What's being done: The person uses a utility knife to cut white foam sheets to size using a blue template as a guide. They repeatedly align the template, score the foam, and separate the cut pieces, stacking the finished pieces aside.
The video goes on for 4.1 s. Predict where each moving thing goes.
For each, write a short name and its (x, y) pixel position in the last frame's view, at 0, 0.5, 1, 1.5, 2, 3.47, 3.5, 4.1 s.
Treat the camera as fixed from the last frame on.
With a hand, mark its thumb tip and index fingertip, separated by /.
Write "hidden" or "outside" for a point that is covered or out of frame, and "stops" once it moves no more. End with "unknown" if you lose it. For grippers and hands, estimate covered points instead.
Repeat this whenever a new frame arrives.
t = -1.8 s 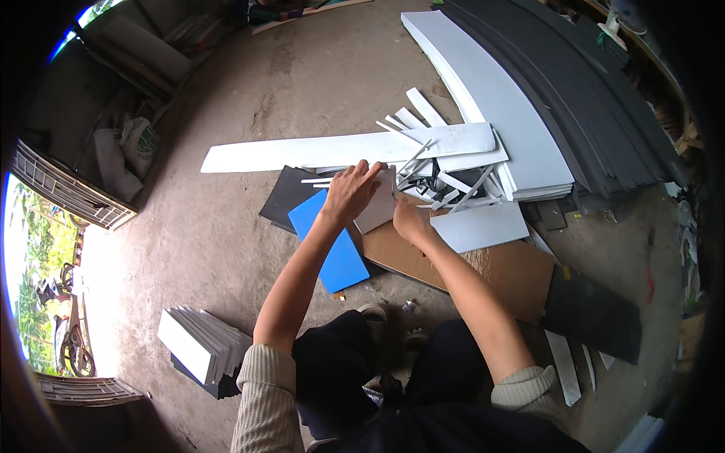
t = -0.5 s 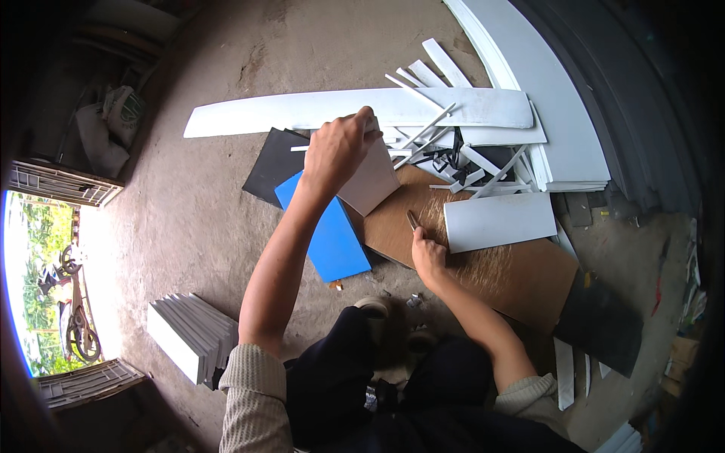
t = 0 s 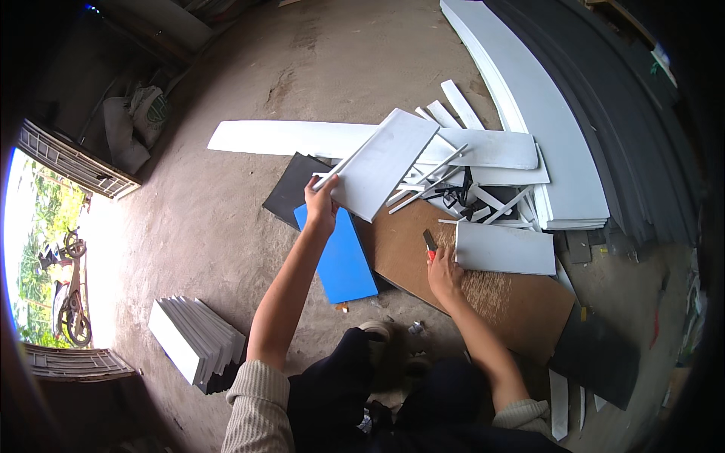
red utility knife: (432, 250) (435, 280) stops
white foam sheet: (383, 165) (401, 179) (321, 209) (352, 234) (397, 223) (175, 344) (173, 351) (167, 357)
thin white foam strip: (349, 156) (368, 165) (322, 171) (371, 201) (252, 218) (338, 159) stops
left hand: (335, 174)/(318, 174) (351, 221)/(335, 213) (241, 116)/(251, 98) (249, 158)/(249, 147) (289, 198)/(284, 191) (206, 359)/(192, 348) (204, 366)/(191, 357) (196, 354)/(183, 357)
right hand: (428, 258)/(442, 248) (413, 205)/(421, 188) (384, 234)/(388, 200) (414, 203)/(419, 208) (448, 206)/(470, 203) (223, 336)/(227, 325) (218, 341)/(222, 330) (199, 347)/(191, 332)

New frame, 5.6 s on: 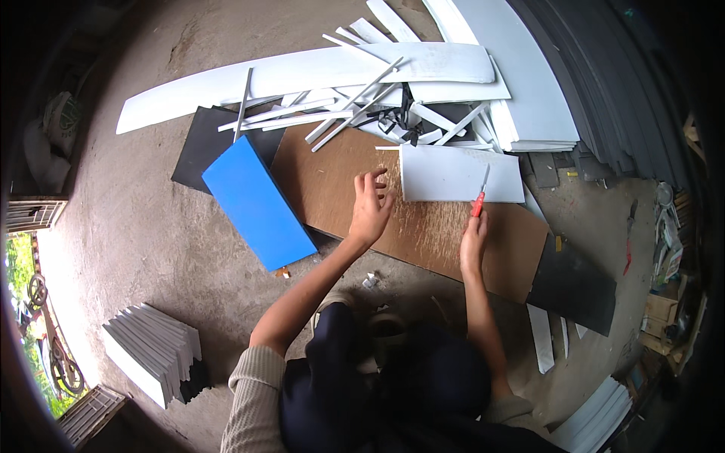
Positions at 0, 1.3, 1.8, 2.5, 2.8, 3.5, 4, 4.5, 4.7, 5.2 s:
red utility knife: (479, 200) (459, 198) (471, 211) (464, 217) (466, 198) (379, 183) (448, 197) (456, 199) (454, 196) (444, 201)
blue template board: (258, 204) (258, 204) (258, 204) (258, 204) (258, 204) (259, 204) (347, 197) (368, 198) stops
white foam sheet: (460, 174) (469, 192) (470, 199) (472, 200) (388, 205) (366, 200) (415, 227) (415, 227) (300, 209) hidden
left hand: (394, 193)/(382, 171) (406, 197)/(396, 182) (396, 185)/(398, 180) (427, 204)/(418, 188) (332, 173)/(327, 169) (238, 230)/(235, 229) (315, 161)/(313, 157) (306, 171)/(301, 157) (298, 201)/(294, 186) (303, 205)/(300, 190)
right hand: (471, 215)/(472, 205) (464, 194)/(456, 188) (479, 205)/(473, 196) (469, 211)/(462, 203) (463, 199)/(461, 190) (374, 198)/(388, 174) (441, 188)/(437, 187) (448, 200)/(448, 198) stops

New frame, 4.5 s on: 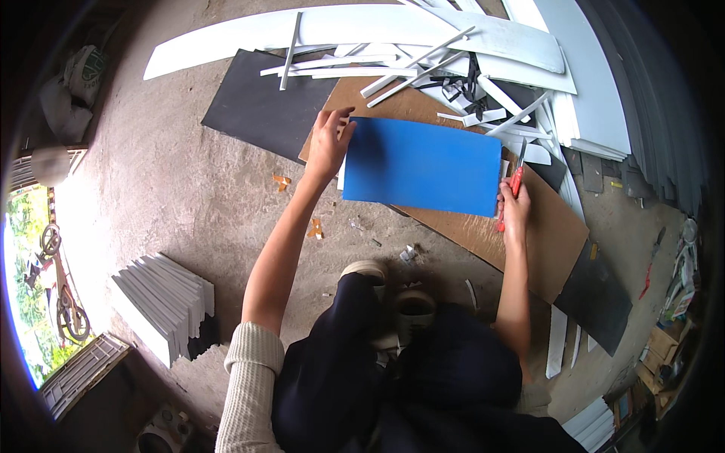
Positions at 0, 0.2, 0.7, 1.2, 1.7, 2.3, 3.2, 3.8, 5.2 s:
red utility knife: (515, 183) (514, 180) (507, 182) (504, 181) (504, 174) (488, 162) (489, 166) (519, 179) (476, 211)
blue template board: (421, 165) (419, 165) (416, 165) (411, 165) (413, 162) (408, 155) (407, 155) (400, 158) (408, 157)
white foam sheet: (342, 176) (343, 166) hidden hidden hidden hidden (484, 192) (495, 166) (495, 166)
left hand: (358, 125)/(354, 110) (344, 157)/(341, 140) (349, 163)/(347, 145) (347, 161)/(347, 134) (344, 160)/(343, 136) (327, 154)/(326, 143) (326, 155)/(324, 134) (336, 156)/(330, 151) (459, 197)/(464, 146)
right hand: (501, 183)/(501, 180) (498, 181)/(502, 178) (496, 182)/(501, 182) (492, 182)/(498, 184) (490, 181)/(504, 177) (477, 171)/(485, 168) (473, 174)/(485, 164) (510, 171)/(514, 163) (474, 169)/(479, 167)

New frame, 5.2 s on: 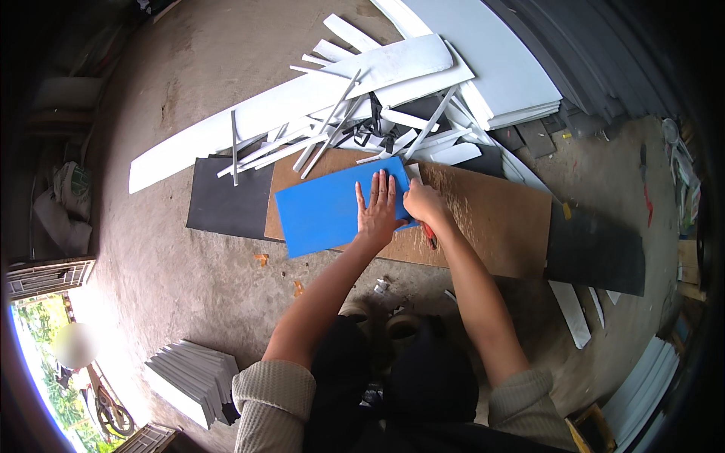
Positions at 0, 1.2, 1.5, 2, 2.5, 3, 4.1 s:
red utility knife: (426, 228) (424, 228) (438, 271) (443, 228) (431, 209) (486, 183) (415, 191)
blue template board: (342, 207) (342, 207) (344, 206) (347, 203) (333, 199) (295, 178) (286, 201)
white foam sheet: (413, 172) (413, 172) (413, 172) (413, 172) (406, 184) (400, 162) (307, 247)
left hand: (406, 222)/(391, 177) (401, 224)/(389, 177) (402, 224)/(391, 175) (407, 232)/(394, 176) (395, 219)/(389, 176) (281, 178)/(276, 154) (361, 205)/(361, 193)
right hand: (408, 193)/(415, 189) (403, 187)/(410, 183) (418, 232)/(423, 231) (440, 200)/(442, 204) (412, 196)/(421, 189) (457, 162)/(477, 156) (415, 202)/(422, 187)

